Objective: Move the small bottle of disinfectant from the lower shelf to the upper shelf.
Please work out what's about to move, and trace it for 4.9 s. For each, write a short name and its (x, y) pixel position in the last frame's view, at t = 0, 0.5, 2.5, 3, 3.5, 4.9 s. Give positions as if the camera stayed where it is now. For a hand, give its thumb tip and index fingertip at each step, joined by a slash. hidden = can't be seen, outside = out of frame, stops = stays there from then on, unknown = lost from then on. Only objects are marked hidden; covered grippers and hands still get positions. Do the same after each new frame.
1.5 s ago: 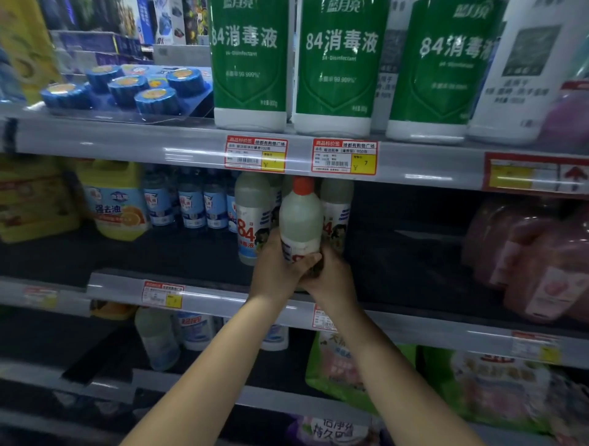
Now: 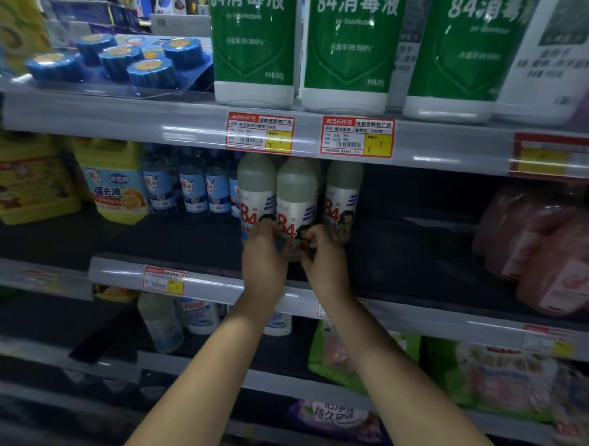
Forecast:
small red-capped disinfectant bottle: (160, 321) (160, 321) (180, 344) (280, 257) (344, 232) (333, 213)
left hand: (288, 239)/(280, 235) (283, 241)/(280, 239) (208, 353)/(178, 326) (303, 296)/(273, 236) (355, 263)/(341, 219) (343, 251)/(330, 220)
right hand: (298, 251)/(304, 237) (297, 250)/(302, 238) (194, 377)/(209, 332) (250, 296)/(269, 261) (324, 261)/(345, 224) (325, 241)/(338, 225)

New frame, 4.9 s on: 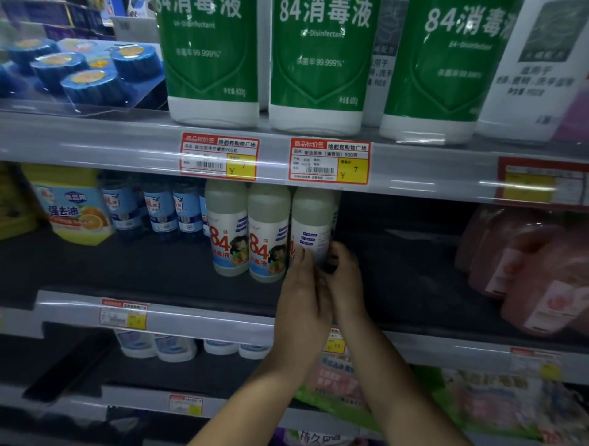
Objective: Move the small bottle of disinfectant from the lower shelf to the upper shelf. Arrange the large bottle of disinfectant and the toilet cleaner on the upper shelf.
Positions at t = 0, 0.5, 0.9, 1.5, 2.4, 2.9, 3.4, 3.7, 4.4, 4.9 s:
small red-capped disinfectant bottle: (311, 234) (311, 234) (310, 233) (313, 232) (313, 251) stops
large green and white disinfectant bottle: (448, 46) (448, 46) (448, 46) (448, 46) (448, 46) outside outside outside outside outside
white lemon toilet cleaner bottle: (538, 55) (538, 55) (538, 55) (538, 55) (538, 55) (538, 55) (538, 55) outside outside outside
left hand: (321, 278)/(307, 243) (318, 280)/(302, 246) (316, 283)/(297, 246) (305, 284)/(302, 247) (405, 76)/outside (454, 77)/outside (489, 84)/(432, 30) (489, 84)/(434, 32) (520, 89)/(451, 43) (540, 90)/(479, 57)
right hand: (303, 262)/(318, 243) (302, 257)/(316, 244) (301, 260)/(317, 245) (303, 259)/(322, 236) (505, 41)/outside (453, 64)/(475, 46) outside (540, 1)/outside outside outside

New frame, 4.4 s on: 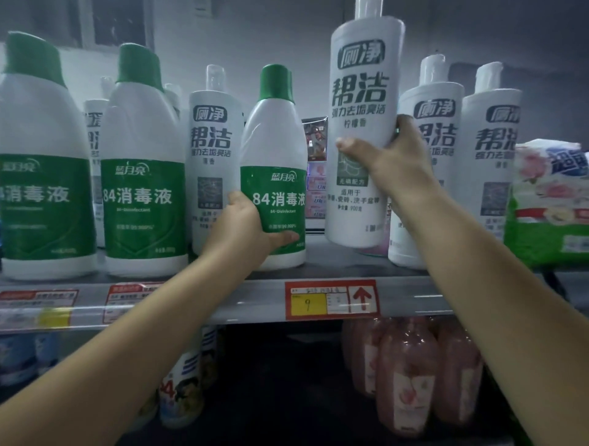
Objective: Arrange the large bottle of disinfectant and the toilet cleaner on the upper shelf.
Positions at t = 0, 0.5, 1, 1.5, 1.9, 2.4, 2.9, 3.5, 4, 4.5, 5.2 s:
large green and white disinfectant bottle: (273, 173) (309, 177) (315, 178) stops
large green and white disinfectant bottle: (143, 167) (143, 167) (143, 167) (143, 167) (143, 167) (152, 167) (131, 84) (104, 68) (253, 103) (319, 152) (267, 175)
white lemon toilet cleaner bottle: (363, 124) (380, 107) (379, 131) (327, 141) (263, 151) (251, 160) (236, 164) (179, 160) (173, 161) stops
left hand: (299, 230)/(253, 201) (329, 224)/(291, 203) (334, 228)/(302, 204) (256, 226)/(258, 216) (180, 192)/(127, 130) (198, 197)/(100, 132) (187, 126)/(68, 27) (157, 106)/outside (299, 140)/(211, 47) (347, 182)/(292, 116) (303, 192)/(236, 137)
right hand: (335, 139)/(368, 124) (348, 126)/(380, 109) (352, 148)/(379, 128) (298, 156)/(331, 134) (232, 159)/(268, 141) (219, 168)/(258, 150) (199, 167)/(240, 154) (152, 174)/(172, 156) (291, 135)/(282, 129) (313, 156)/(331, 141) (289, 163)/(305, 148)

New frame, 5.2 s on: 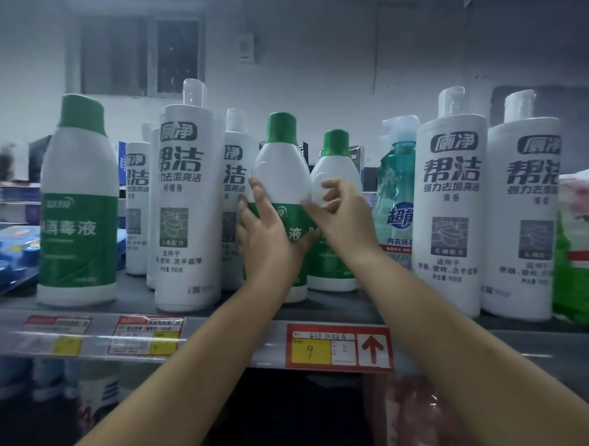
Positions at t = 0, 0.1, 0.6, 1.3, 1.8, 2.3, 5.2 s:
large green and white disinfectant bottle: (333, 213) (333, 213) (333, 214) (344, 211) (344, 215) (345, 217) (393, 241)
large green and white disinfectant bottle: (79, 204) (79, 204) (79, 204) (79, 204) (79, 204) (79, 204) (331, 187)
left hand: (315, 227)/(249, 174) (317, 231)/(249, 177) (309, 260)/(253, 185) (313, 266)/(251, 196) (295, 251)/(254, 201) (285, 244)/(257, 209) unknown
right hand: (300, 198)/(319, 183) (325, 194)/(350, 173) (303, 224)/(369, 175) (321, 227)/(390, 164) (319, 225)/(386, 175) (324, 224)/(386, 176) (355, 224)/(360, 169)

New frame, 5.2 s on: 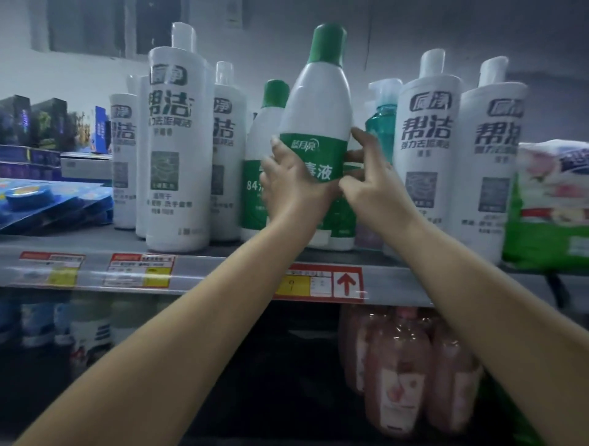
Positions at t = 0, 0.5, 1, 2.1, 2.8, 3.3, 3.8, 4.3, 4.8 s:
large green and white disinfectant bottle: (315, 140) (323, 160) (317, 163) (307, 169) stops
white toilet cleaner bottle: (422, 158) (422, 158) (422, 158) (446, 101) outside (25, 53) (77, 129) (82, 146) (64, 138)
right hand: (336, 174)/(342, 123) (329, 174)/(357, 118) (365, 154)/(389, 105) (431, 121)/(473, 80) outside (20, 77)/(62, 60) (76, 141)/(105, 105) (90, 166)/(84, 128) (75, 153)/(63, 115)

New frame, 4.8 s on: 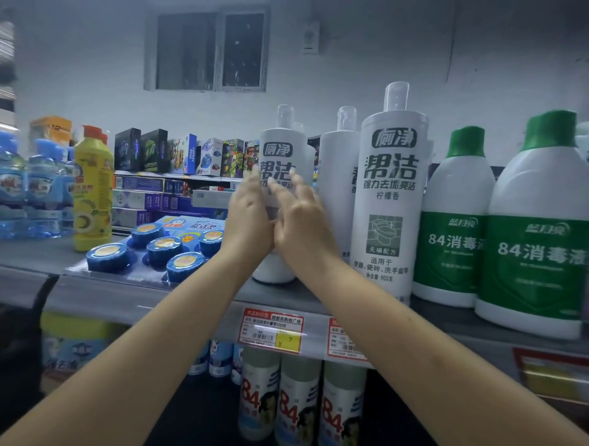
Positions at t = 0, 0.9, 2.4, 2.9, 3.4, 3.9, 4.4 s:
white toilet cleaner bottle: (279, 198) (277, 185) stops
white toilet cleaner bottle: outside outside outside (349, 141) (313, 175) (308, 199) (306, 199)
left hand: (273, 200)/(254, 163) outside outside (356, 183)/(323, 137) (309, 197)/(297, 171) (312, 214)/(287, 186) (331, 238)/(296, 205)
right hand: (282, 210)/(270, 173) outside outside (321, 156)/(361, 124) (292, 182)/(341, 140) (290, 201)/(311, 158) (354, 228)/(400, 182)

